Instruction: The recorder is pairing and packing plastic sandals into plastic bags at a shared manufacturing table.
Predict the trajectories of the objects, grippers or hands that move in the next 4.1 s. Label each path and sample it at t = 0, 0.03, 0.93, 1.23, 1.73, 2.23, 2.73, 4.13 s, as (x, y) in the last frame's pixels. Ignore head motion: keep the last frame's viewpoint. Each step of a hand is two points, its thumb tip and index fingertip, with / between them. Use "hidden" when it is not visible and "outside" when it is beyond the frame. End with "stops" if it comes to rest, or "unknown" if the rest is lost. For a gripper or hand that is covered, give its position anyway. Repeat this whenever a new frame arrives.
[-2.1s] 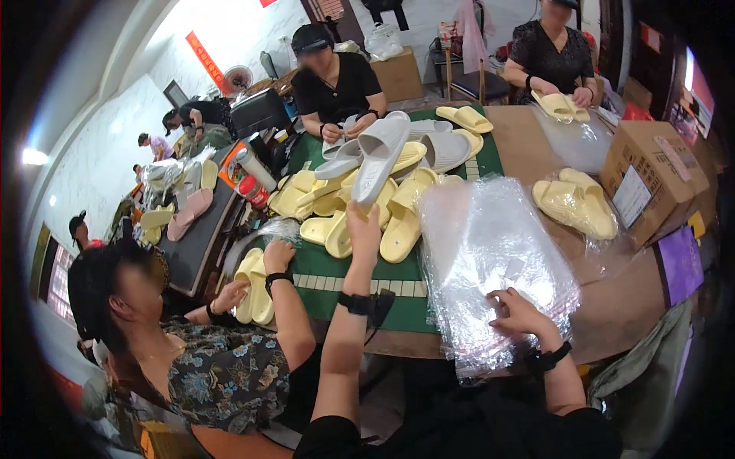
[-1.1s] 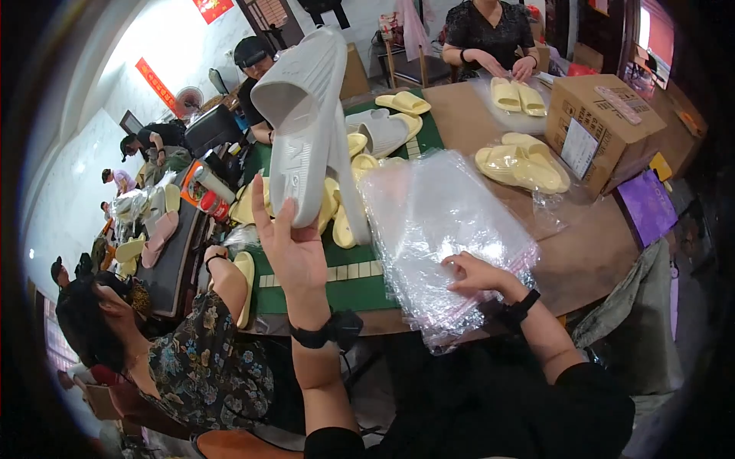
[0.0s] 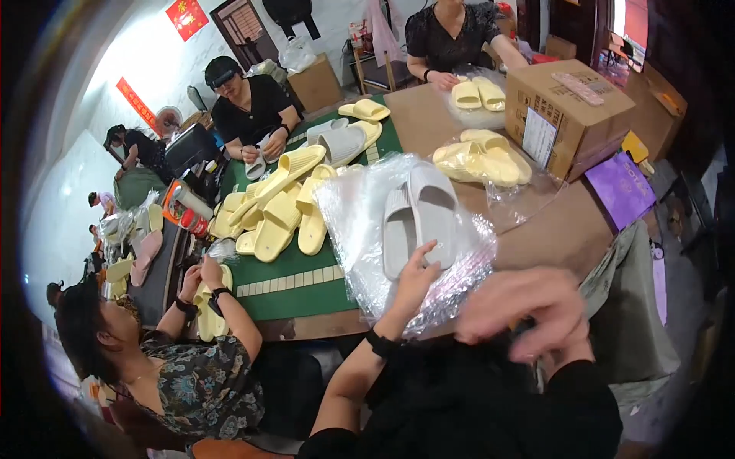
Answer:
pair of gray sandals: (419, 218) (421, 218) (427, 233) stops
left hand: (440, 264)/(435, 243) (439, 262)/(435, 242) (444, 292)/(442, 270) (416, 288)/(412, 274) (411, 292)/(403, 275) stops
right hand: (523, 370)/(479, 337) (573, 383)/(530, 351) (575, 401)/(533, 415) (537, 402)/(494, 415) (474, 409)/(440, 417) (448, 414)/(421, 422) (478, 423)/(453, 423) (443, 438)/(422, 441)

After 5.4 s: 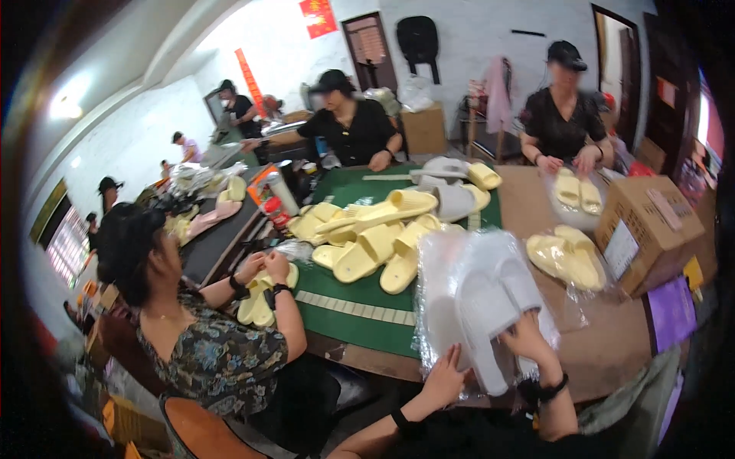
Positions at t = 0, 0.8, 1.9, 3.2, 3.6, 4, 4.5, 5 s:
pair of gray sandals: (494, 304) (486, 410) (517, 378) (498, 317) (509, 315) (500, 320) stops
clear plastic bag: (477, 301) (490, 305) (487, 320) (490, 312) (499, 309) (491, 315) stops
left hand: (462, 377)/(468, 359) (473, 366)/(472, 352) (468, 333)/(473, 326) outside unknown
right hand: (496, 335)/(504, 307) (498, 431)/(487, 411) (521, 390)/(532, 374) (508, 353)/(521, 329) (514, 359)/(525, 339) (510, 367)/(523, 350) (513, 367)/(523, 339) (508, 360)/(519, 349)

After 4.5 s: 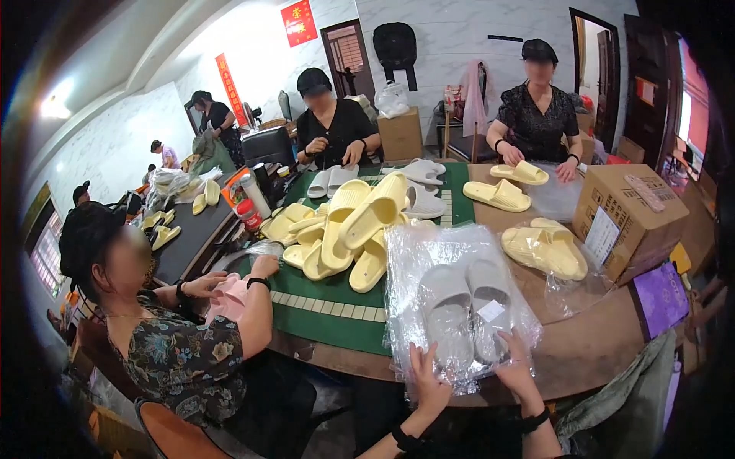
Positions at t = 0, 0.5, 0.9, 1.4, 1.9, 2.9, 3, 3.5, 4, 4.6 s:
pair of gray sandals: (466, 312) (471, 310) (468, 312) (464, 297) (468, 291) (476, 312) (480, 312) (484, 292) (560, 249) (571, 243)
clear plastic bag: (462, 305) (465, 303) (466, 305) (464, 300) (468, 301) (476, 309) (480, 312) (498, 294) (562, 253) (576, 251)
left hand: (451, 368)/(438, 344) (444, 361)/(438, 340) (440, 358)/(427, 344) (442, 366)/(429, 346) (443, 363)/(431, 345) (477, 372)/(471, 368) (478, 374)/(472, 366) (456, 370)/(455, 352) stops
right hand: (494, 363)/(502, 334) (488, 356)/(499, 344) (470, 368)/(483, 371) (456, 371)/(462, 351) (487, 350)/(492, 343) (486, 344)/(469, 345) (485, 347)/(475, 346) (518, 313)/(516, 301) (559, 263)/(557, 259) (583, 280)/(577, 271)

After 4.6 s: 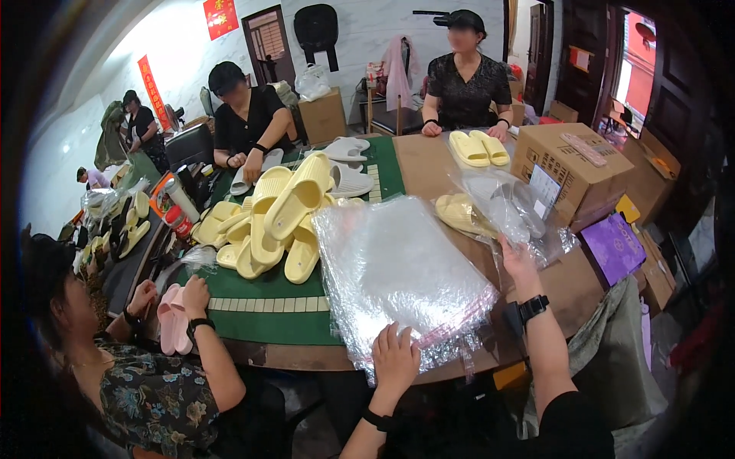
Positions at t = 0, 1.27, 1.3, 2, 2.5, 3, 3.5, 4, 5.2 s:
left hand: (415, 347)/(408, 329) (399, 345)/(397, 327) (397, 343)/(395, 325) (348, 296)/(345, 278) (337, 282)/(333, 264) outside outside outside (284, 228)/(269, 223)
right hand: (524, 238)/(515, 231) (412, 347)/(414, 322) (410, 347)/(412, 323) (396, 352)/(392, 331) stops

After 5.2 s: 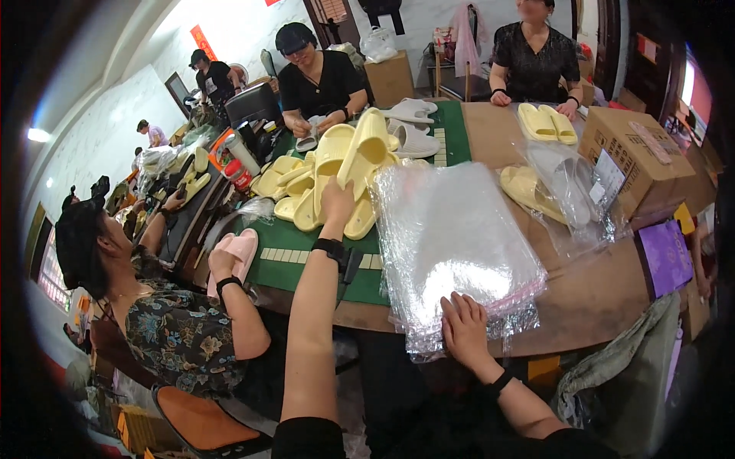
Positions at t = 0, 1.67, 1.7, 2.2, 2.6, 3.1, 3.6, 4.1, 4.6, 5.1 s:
pair of yellow sandals: (350, 158) (503, 252) (504, 253) (500, 245) (497, 246) (496, 243) (475, 279) (465, 367) (485, 331) (495, 293)
left hand: (352, 181)/(336, 176) (527, 299)/(527, 295) (529, 304)/(530, 301) (519, 308)/(510, 286) (446, 315)/(443, 294) (450, 316)/(452, 295) (442, 316)/(443, 297) (434, 300)/(437, 283) (428, 283)/(430, 262) (462, 309)/(477, 290)
right hand: (446, 322)/(446, 300) (445, 322)/(445, 298) (444, 323)/(445, 298) (447, 320)/(448, 297) (485, 299)/(487, 284) (482, 256)/(492, 235) (496, 299)/(498, 270) (505, 386)/(484, 368) (506, 347)/(512, 340) (495, 326)/(501, 303)

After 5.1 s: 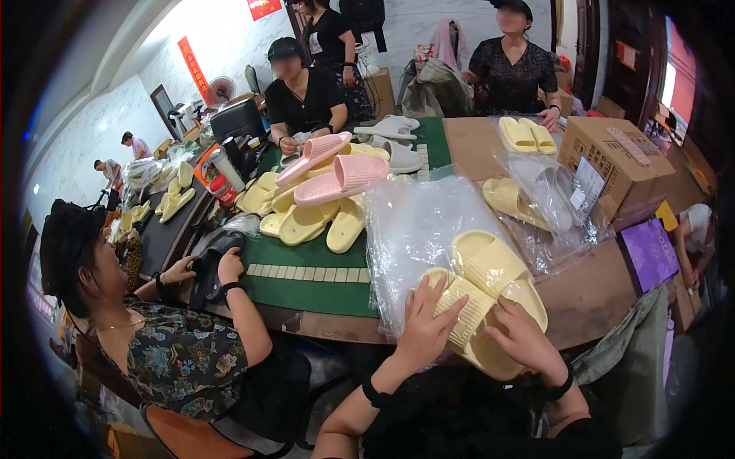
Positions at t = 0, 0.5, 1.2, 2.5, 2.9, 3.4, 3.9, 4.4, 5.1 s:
pair of yellow sandals: (485, 301) (478, 277) (473, 257) (458, 248) (457, 248) (466, 263) (467, 272) (534, 144) (549, 163)
clear plastic bag: (448, 264) (456, 267) (450, 262) (442, 255) (447, 256) (463, 269) (467, 279) (544, 164) (560, 175)
left hand: (452, 318)/(466, 299) (465, 333)/(483, 317) (446, 314)/(437, 288) (447, 311)/(435, 293) (443, 307)/(444, 313) (469, 315)/(477, 313) (450, 349)/(471, 333) (441, 326)/(440, 304) (451, 330)/(443, 298)
right hand: (486, 332)/(490, 310) (477, 311)/(487, 286) (463, 267)/(477, 241) (493, 301)/(502, 272) (482, 309)/(487, 298) (507, 305)/(479, 304) (494, 312)/(485, 308) (540, 198)/(535, 192) (508, 283)/(506, 267)

